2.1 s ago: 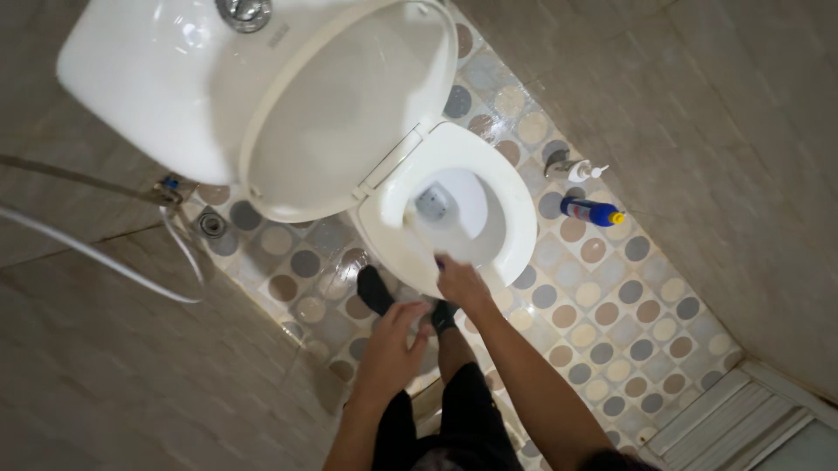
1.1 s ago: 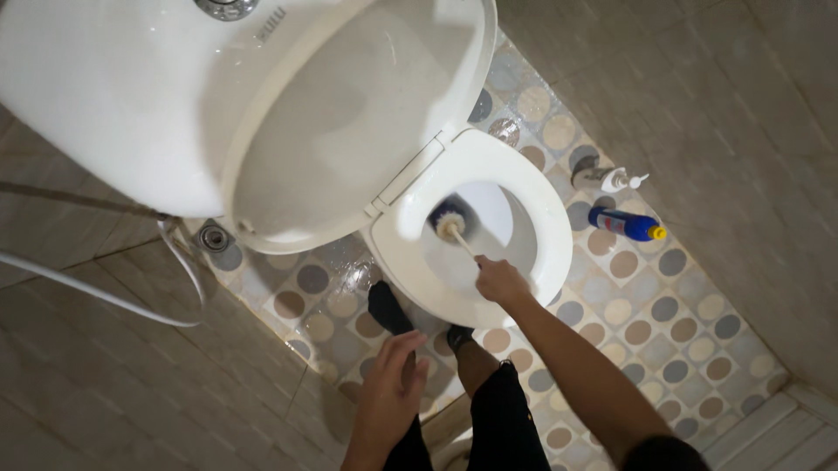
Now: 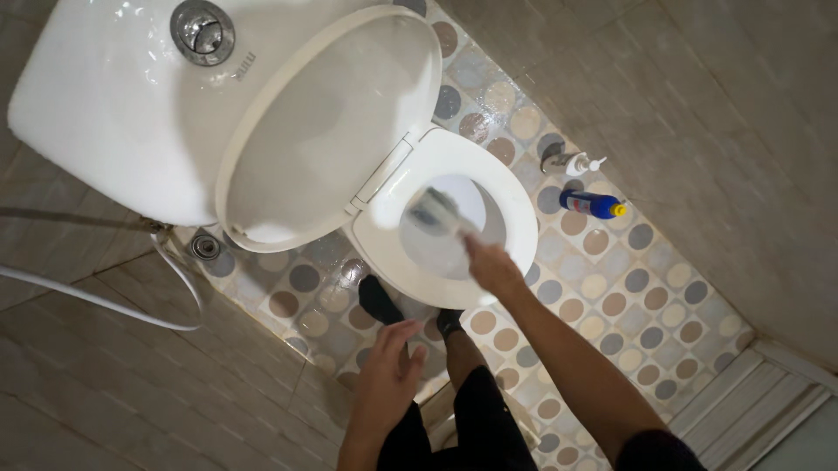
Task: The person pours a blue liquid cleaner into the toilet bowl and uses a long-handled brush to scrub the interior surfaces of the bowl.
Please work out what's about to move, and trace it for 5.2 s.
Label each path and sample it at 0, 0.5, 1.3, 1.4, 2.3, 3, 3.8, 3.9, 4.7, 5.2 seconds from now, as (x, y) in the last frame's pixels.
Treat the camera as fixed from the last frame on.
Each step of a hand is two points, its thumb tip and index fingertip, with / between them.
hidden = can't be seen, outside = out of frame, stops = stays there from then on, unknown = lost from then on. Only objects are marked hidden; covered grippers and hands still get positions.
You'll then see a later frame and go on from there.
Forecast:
purple and white toilet brush: (449, 218) (452, 220) (445, 272) (442, 234) (449, 230) (442, 248) (466, 266) (453, 270) (452, 236) (457, 232)
left hand: (421, 349)/(415, 325) (425, 349)/(420, 323) (481, 340)/(473, 313) (496, 344)/(485, 319) (412, 419)/(399, 394) (422, 392)/(408, 370) (352, 416)/(339, 389) (328, 433)/(316, 407) (328, 433)/(319, 411) (388, 413)/(377, 392)
right hand: (474, 258)/(468, 244) (457, 250)/(456, 241) (483, 305)/(471, 281) (484, 271)/(473, 248) (486, 265)/(477, 244) (474, 265)/(465, 251) (501, 291)/(488, 272) (488, 298)/(477, 277) (478, 264)/(474, 251) (485, 254)/(479, 241)

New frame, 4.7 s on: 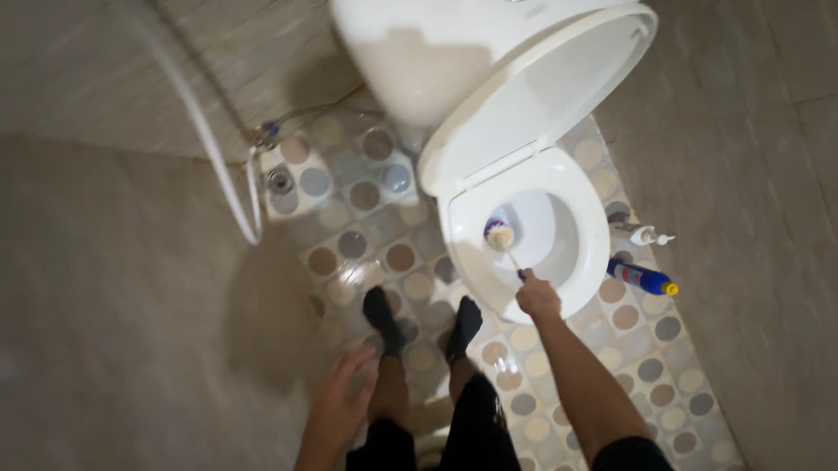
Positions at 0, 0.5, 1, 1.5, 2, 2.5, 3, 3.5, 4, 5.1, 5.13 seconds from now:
purple and white toilet brush: (511, 255) (500, 256) (500, 278) (501, 241) (509, 246) (511, 238) (525, 217) (552, 210) (610, 222) (524, 305) (512, 303)
left hand: (372, 375)/(369, 352) (424, 382)/(420, 359) (464, 391)/(459, 365) (423, 396)/(418, 371) (448, 376)/(444, 352) (551, 357)/(541, 333) (553, 391)/(540, 371) (496, 428)/(482, 405) (481, 452)/(467, 428) (606, 452)/(583, 426) (608, 452)/(584, 425)
right hand: (527, 289)/(525, 276) (532, 284)/(528, 271) (533, 321)/(528, 300) (528, 276)/(521, 261) (543, 296)/(539, 274) (554, 280)/(559, 272) (558, 268)/(558, 254) (571, 267)/(565, 251) (660, 322)/(650, 296) (629, 368)/(607, 349) (611, 360)/(592, 343)

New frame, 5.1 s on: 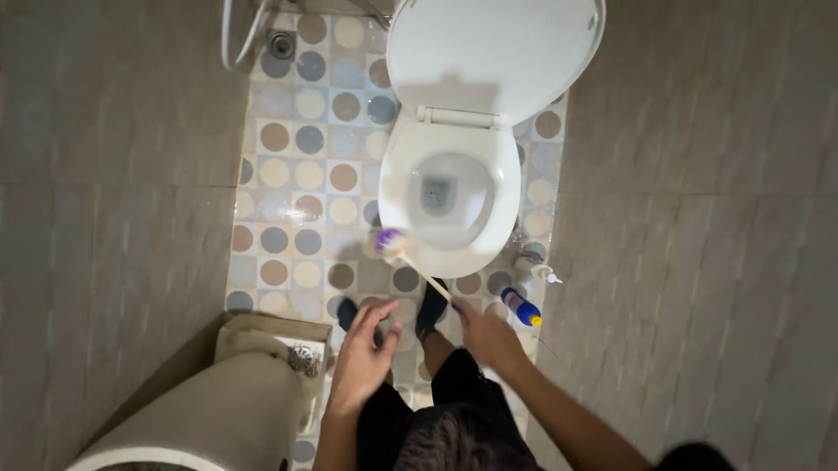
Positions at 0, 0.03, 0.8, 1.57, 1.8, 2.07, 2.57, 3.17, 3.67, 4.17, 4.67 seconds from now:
purple and white toilet brush: (422, 271) (414, 262) (431, 289) (467, 226) (522, 269) (510, 344) (477, 394) stops
blue cleaner bottle: (519, 306) (519, 306) (519, 306) (519, 306) (519, 306) (519, 306) (519, 306) (519, 306) (523, 320) (528, 435) (560, 424)
yellow bottle cap: (536, 321) (536, 321) (536, 321) (536, 321) (536, 321) (536, 321) (536, 321) (536, 321) (530, 333) outside outside
left hand: (397, 321)/(392, 295) (399, 322)/(394, 297) (391, 334)/(383, 309) (380, 368)/(372, 341) (387, 389)/(382, 359) (402, 464)/(401, 430) outside (486, 363)/(492, 344) (464, 362)/(464, 347) (554, 462)/(550, 420) (589, 452)/(562, 399)
right hand: (462, 313)/(456, 295) (452, 295)/(446, 279) (476, 312)/(472, 300) (510, 282)/(516, 264) (544, 361)/(555, 341) (538, 398)/(544, 386) outside (517, 349)/(541, 334) (525, 333)/(531, 329) outside outside

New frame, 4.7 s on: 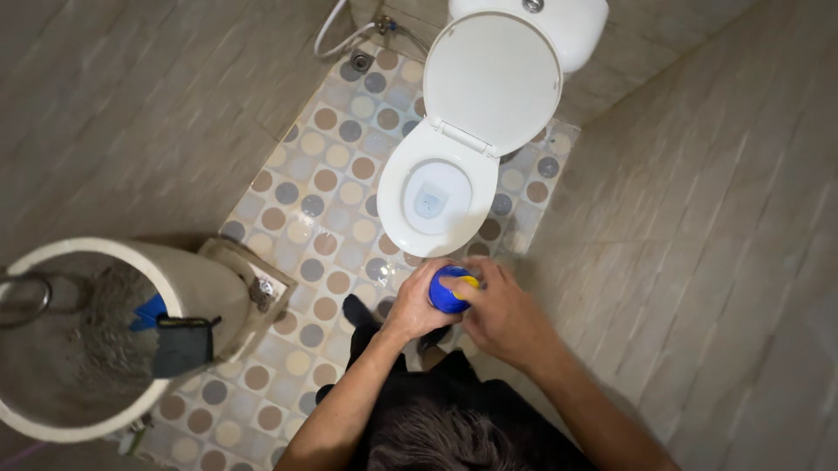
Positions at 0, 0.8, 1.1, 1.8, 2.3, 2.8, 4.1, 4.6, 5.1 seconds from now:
blue cleaner bottle: (448, 289) (432, 247) (437, 236) (468, 235) (431, 203) (355, 198) (323, 193) stops
yellow bottle cap: (466, 284) (511, 242) (471, 241) (464, 194) (460, 166) (422, 143) (406, 136) stops
left hand: (460, 312)/(454, 262) (449, 275)/(437, 224) (452, 251)/(435, 213) (476, 226)/(458, 210) (446, 211)/(421, 180) (389, 199)/(370, 153) (364, 192)/(352, 141) stops
right hand: (457, 314)/(450, 276) (493, 248)/(491, 241) (435, 255)/(455, 206) (457, 230)/(463, 200) (466, 182)/(460, 162) (426, 161)/(420, 130) (409, 154)/(402, 122) stops

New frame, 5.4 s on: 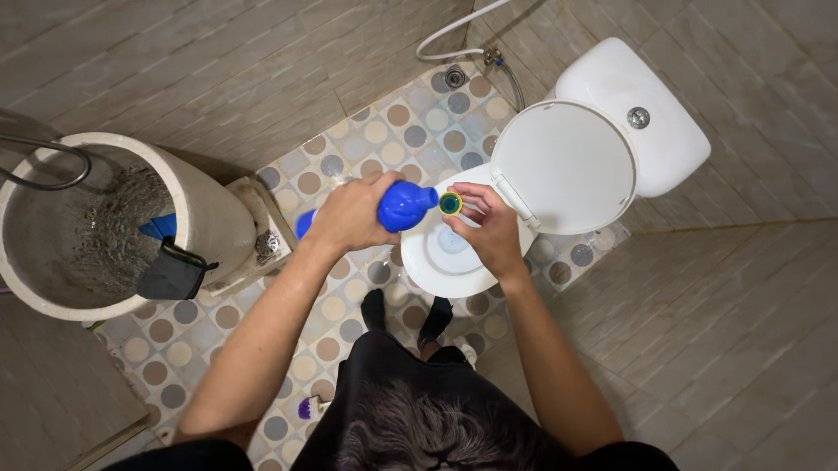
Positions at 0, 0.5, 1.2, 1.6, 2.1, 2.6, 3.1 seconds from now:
blue cleaner bottle: (369, 215) (343, 262) (313, 315) (323, 301) (373, 269) (361, 204) (360, 171)
yellow bottle cap: (450, 203) (481, 238) (472, 235) (474, 268) (457, 271) (453, 243) (456, 227)
left hand: (397, 237)/(402, 181) (365, 280)/(347, 239) (334, 328)/(304, 293) (344, 318)/(321, 278) (390, 288)/(380, 244) (392, 232)/(410, 187) (393, 207)/(425, 168)
right hand: (447, 219)/(455, 187) (477, 250)/(487, 228) (466, 236)/(482, 227) (474, 262)/(489, 267) (452, 284)/(465, 262) (443, 257)/(460, 232) (446, 243)/(463, 216)

